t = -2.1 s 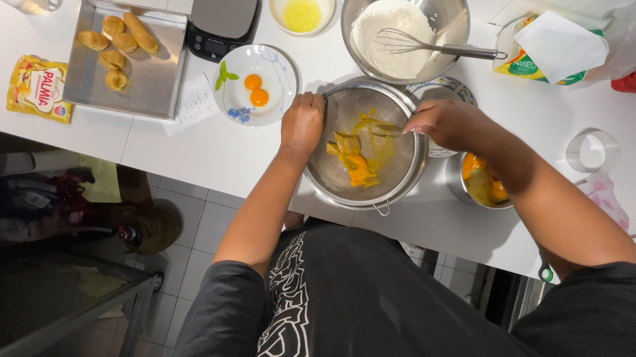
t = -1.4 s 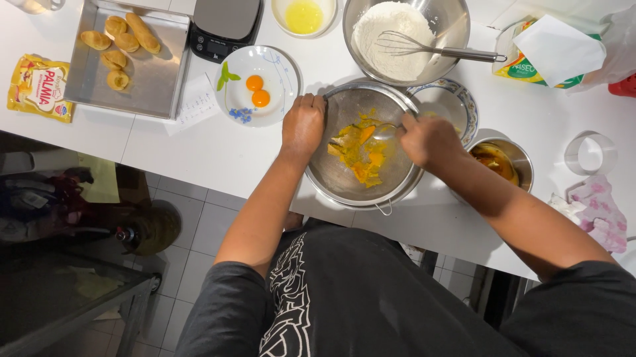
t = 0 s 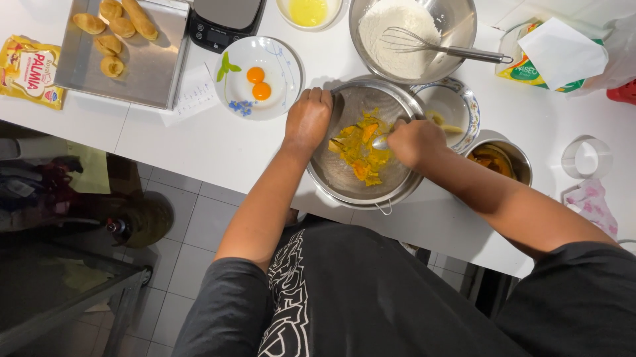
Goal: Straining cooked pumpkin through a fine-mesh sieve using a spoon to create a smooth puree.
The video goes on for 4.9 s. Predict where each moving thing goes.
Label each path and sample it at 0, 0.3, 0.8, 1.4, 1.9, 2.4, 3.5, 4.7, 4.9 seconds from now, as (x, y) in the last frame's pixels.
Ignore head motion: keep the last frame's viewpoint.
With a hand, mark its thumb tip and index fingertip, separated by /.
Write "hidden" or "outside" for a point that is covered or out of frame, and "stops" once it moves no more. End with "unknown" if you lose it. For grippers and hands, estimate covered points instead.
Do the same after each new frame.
metal spoon: (384, 142) (390, 125) (384, 150) (386, 149) (387, 137) (389, 131) (387, 155) (388, 165) (388, 147)
right hand: (402, 138)/(406, 139) (411, 125)/(413, 127) (410, 151)/(406, 145) (401, 160)/(409, 160) (402, 141)/(406, 142) (405, 135)/(406, 129) (401, 155)/(404, 161) (396, 170)/(396, 170) (404, 161)/(401, 163)

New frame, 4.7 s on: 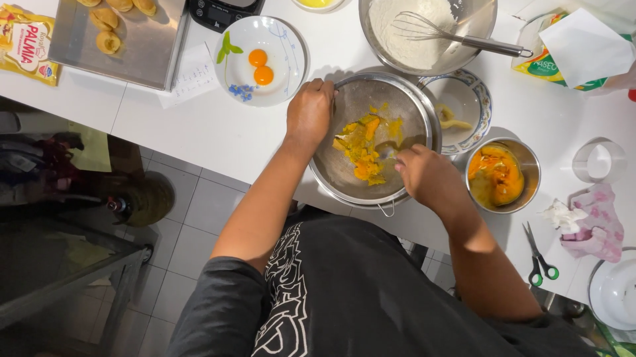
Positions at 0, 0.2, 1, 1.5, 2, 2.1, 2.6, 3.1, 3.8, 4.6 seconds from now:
metal spoon: (392, 161) (393, 142) (376, 171) (399, 136) (400, 136) (399, 135) (399, 126) (394, 156) (392, 153) (394, 145)
right hand: (400, 167)/(400, 166) (408, 159)/(405, 160) (395, 174)/(390, 175) (414, 151)/(411, 149) (423, 148)/(420, 147) (416, 142)/(423, 147) (424, 137)/(413, 132) (420, 161)/(411, 163) (417, 158)/(415, 162) (412, 149)/(420, 156)

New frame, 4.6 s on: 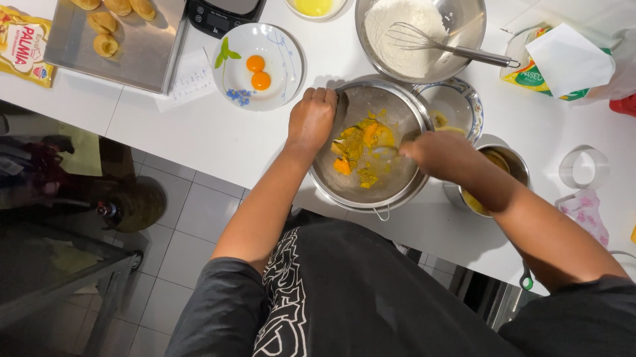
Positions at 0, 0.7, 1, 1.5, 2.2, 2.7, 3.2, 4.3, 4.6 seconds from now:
metal spoon: (390, 150) (394, 171) (387, 139) (390, 135) stops
right hand: (407, 154)/(415, 160) (403, 167)/(405, 174) (412, 150)/(412, 154) (410, 146)/(411, 147) (418, 150)/(407, 150) (422, 150)/(412, 150) (409, 141)/(407, 143) (406, 154)/(394, 145) (410, 145)/(400, 139)

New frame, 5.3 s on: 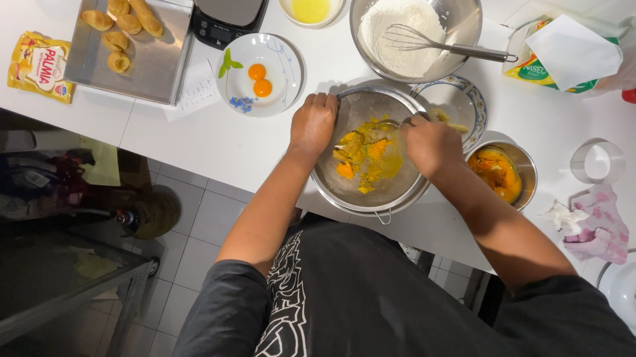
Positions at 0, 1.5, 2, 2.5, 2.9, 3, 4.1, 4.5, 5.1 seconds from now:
metal spoon: (394, 125) (384, 161) (383, 148) (383, 147) (384, 148) (385, 147) (377, 164) (389, 150) (391, 137)
right hand: (411, 138)/(408, 138) (405, 168)/(400, 169) (402, 159)/(397, 158) (403, 158)/(401, 161) (403, 160)/(407, 168) (405, 163)/(409, 172) (394, 169)/(400, 177) (404, 157)/(409, 166) (412, 146)/(414, 156)

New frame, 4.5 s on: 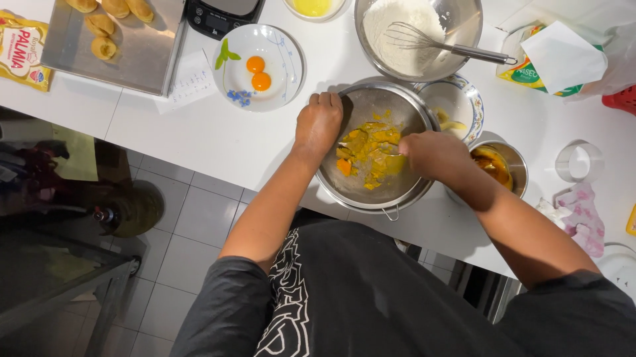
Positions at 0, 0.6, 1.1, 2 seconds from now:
metal spoon: (392, 148) (394, 135) (397, 134) (397, 156)
right hand: (408, 155)/(411, 164) (415, 144)/(417, 155) (413, 147)/(412, 149) (429, 165)/(428, 173)

